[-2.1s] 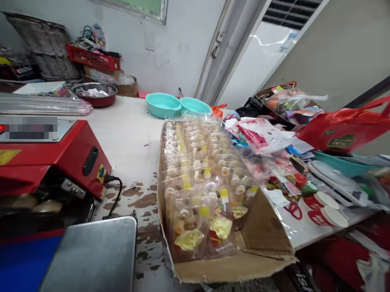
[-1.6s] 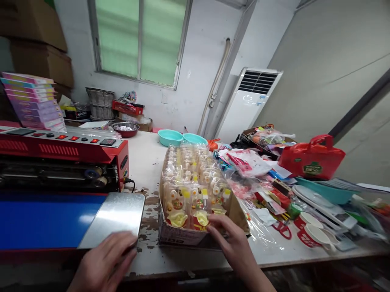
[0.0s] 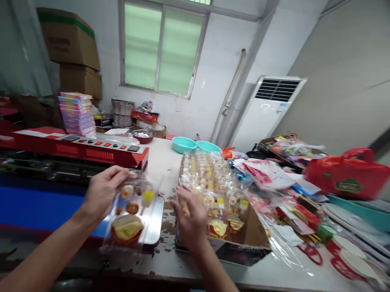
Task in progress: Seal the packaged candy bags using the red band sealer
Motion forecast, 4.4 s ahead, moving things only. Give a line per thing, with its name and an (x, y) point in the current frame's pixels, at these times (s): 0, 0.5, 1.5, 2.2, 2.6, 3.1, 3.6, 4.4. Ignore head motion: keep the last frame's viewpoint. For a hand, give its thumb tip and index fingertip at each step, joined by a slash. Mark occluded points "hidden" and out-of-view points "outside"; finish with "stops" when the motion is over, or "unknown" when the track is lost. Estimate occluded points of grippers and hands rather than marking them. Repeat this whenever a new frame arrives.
clear bag of fries-shaped candy: (130, 219) (131, 229) (137, 248) (129, 223) (124, 218) hidden hidden hidden
clear bag of fries-shaped candy: (216, 219) (216, 219) (216, 219) (216, 219) (216, 219) (216, 219) (227, 217) (174, 193)
cardboard box of candy bags: (216, 207) (219, 206) (212, 197) stops
left hand: (133, 169)/(130, 172) (139, 179)/(134, 182) (137, 193)/(136, 198) (131, 183)/(129, 186) (127, 181)/(124, 184) unknown
right hand: (171, 199)/(174, 192) (189, 224)/(193, 228) (149, 198)/(151, 201) (143, 183)/(144, 182) (140, 181)/(141, 181) (150, 190)/(151, 189) (217, 202)/(214, 195) (187, 160)/(193, 164)

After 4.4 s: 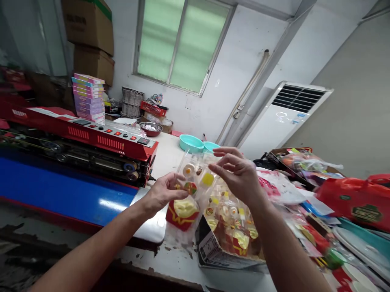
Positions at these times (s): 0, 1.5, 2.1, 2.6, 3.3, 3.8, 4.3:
clear bag of fries-shaped candy: (188, 197) (134, 240) (128, 215) hidden hidden hidden hidden
clear bag of fries-shaped candy: (236, 230) (236, 230) (236, 230) (236, 230) (235, 224) (202, 180) (135, 219)
left hand: (189, 195)/(187, 178) (142, 190)/(141, 190) (139, 181)/(135, 180) unknown
right hand: (212, 165)/(217, 170) (153, 191)/(160, 193) (151, 179)/(157, 176) (149, 175)/(155, 176) (217, 198)/(219, 197) (219, 153)/(223, 155) (162, 174)/(163, 176)

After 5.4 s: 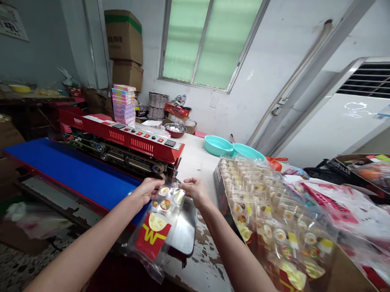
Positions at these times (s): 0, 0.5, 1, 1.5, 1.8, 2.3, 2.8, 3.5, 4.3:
clear bag of fries-shaped candy: (288, 261) (288, 261) (296, 259) (306, 259) (312, 210) (201, 234) (179, 240) (171, 238) (161, 238)
right hand: (179, 185)/(186, 182) (172, 172)/(179, 174) (269, 222)/(268, 206) (308, 226)/(316, 232) (361, 184)/(369, 188) (228, 190)/(232, 193) (197, 203)/(202, 183) (197, 198)/(201, 197) (181, 194)/(185, 195)

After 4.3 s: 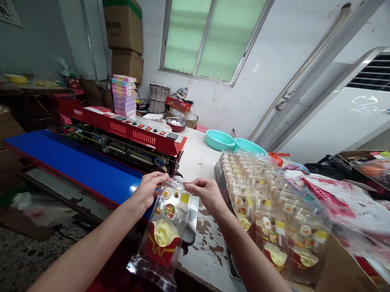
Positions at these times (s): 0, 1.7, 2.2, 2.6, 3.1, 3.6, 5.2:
clear bag of fries-shaped candy: (165, 228) (156, 202) hidden hidden hidden hidden hidden
clear bag of fries-shaped candy: (272, 243) (272, 243) (276, 245) (279, 246) (297, 225) (227, 228) hidden
right hand: (184, 186)/(187, 188) (175, 170)/(184, 170) (225, 170)/(227, 172) (283, 229)/(276, 208) (312, 202)/(318, 206) (247, 181)/(248, 182) (225, 175)/(229, 170)

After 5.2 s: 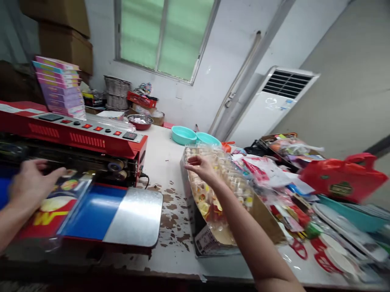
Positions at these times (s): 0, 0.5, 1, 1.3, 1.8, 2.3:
clear bag of fries-shaped candy: hidden (223, 201) (185, 182) (147, 213) (119, 239) (115, 249)
right hand: (183, 168)/(187, 163) (214, 176)/(218, 177) (200, 147)/(207, 150) (165, 170)/(168, 168) (138, 184)/(143, 185) (128, 192)/(134, 189)

